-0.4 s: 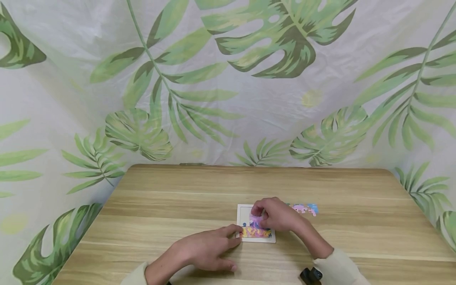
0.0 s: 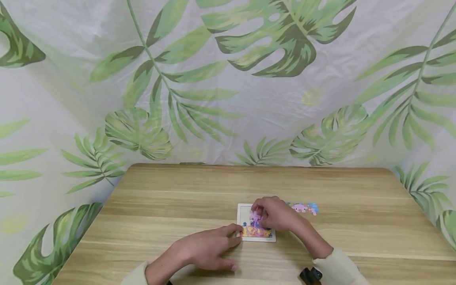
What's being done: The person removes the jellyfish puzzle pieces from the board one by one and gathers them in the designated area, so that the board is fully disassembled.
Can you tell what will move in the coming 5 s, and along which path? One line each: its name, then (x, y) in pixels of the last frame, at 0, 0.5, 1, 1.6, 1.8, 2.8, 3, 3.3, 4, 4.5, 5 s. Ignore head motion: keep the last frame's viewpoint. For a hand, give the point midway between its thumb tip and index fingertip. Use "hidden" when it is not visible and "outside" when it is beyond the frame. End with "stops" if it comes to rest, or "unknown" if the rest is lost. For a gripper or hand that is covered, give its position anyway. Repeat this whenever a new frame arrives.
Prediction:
pink and purple center puzzle piece: (255, 219) (255, 219) (256, 218) (262, 218) (265, 219) (295, 220) (303, 220) (306, 221) (302, 221) stops
right hand: (249, 217) (247, 215) (247, 214) (254, 211) (258, 211) (284, 213) (291, 214) (294, 214) (293, 218) (294, 218) (286, 216)

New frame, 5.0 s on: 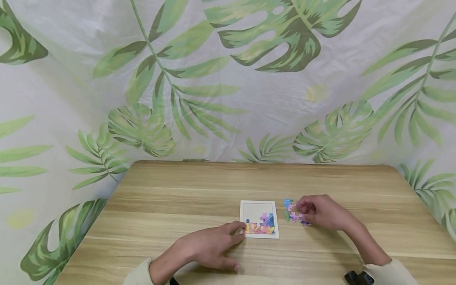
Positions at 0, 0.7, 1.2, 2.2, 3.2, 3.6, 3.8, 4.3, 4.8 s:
pink and blue edge puzzle piece: (268, 219) (268, 219) (268, 219) (268, 219) (267, 218) (269, 218) (275, 219) (293, 220) (310, 220)
right hand: (289, 213) (265, 215) (259, 217) (260, 217) (259, 213) (261, 212) (267, 213) (283, 214) (300, 215)

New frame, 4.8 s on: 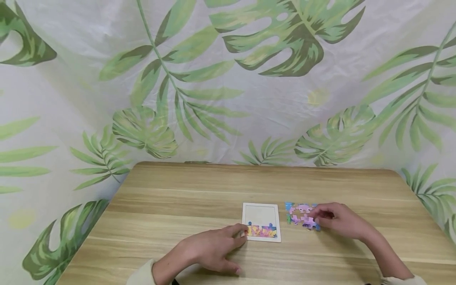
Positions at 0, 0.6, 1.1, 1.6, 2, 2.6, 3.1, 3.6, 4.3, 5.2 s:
pink and blue edge puzzle piece: (312, 223) (321, 223) stops
right hand: (302, 218) (312, 220) (309, 218) (310, 221) (312, 222) (312, 221) (301, 216) (282, 214) (255, 220) (246, 226)

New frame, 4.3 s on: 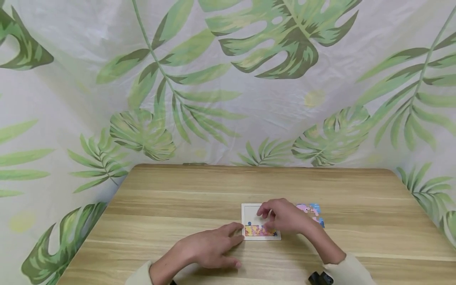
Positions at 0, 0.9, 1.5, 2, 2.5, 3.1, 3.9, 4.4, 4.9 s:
yellow corner puzzle piece with blue tab: (250, 230) (250, 230) (251, 230) (252, 229) (263, 228) (281, 231) (294, 235) stops
right hand: (253, 220) (244, 227) (245, 227) (245, 222) (255, 221) (271, 222) (284, 227) (282, 227) (283, 231)

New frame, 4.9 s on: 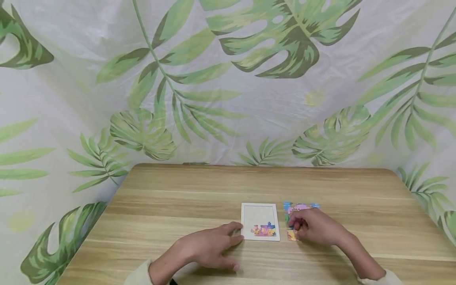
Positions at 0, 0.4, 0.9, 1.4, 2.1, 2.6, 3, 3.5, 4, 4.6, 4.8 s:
pink and orange edge puzzle piece: (259, 231) (259, 231) (259, 231) (259, 231) (259, 232) (259, 232) (260, 232) (270, 233) (281, 235) (299, 237) (307, 238)
right hand: (283, 231) (280, 226) (264, 221) (253, 228) (254, 228) (253, 227) (253, 225) (263, 226) (273, 228) (289, 229) (296, 229)

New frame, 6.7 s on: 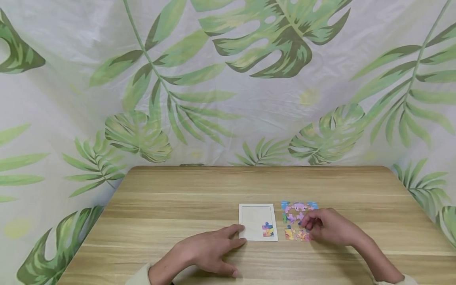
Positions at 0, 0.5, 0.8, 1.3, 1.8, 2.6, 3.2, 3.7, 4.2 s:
purple, blue and orange corner puzzle piece: (268, 230) (268, 230) (268, 230) (268, 230) (268, 231) (267, 229) (276, 228) (291, 227) (310, 230)
right hand: (298, 228) (284, 228) (275, 225) (264, 223) (257, 226) (258, 227) (267, 223) (281, 222) (300, 226)

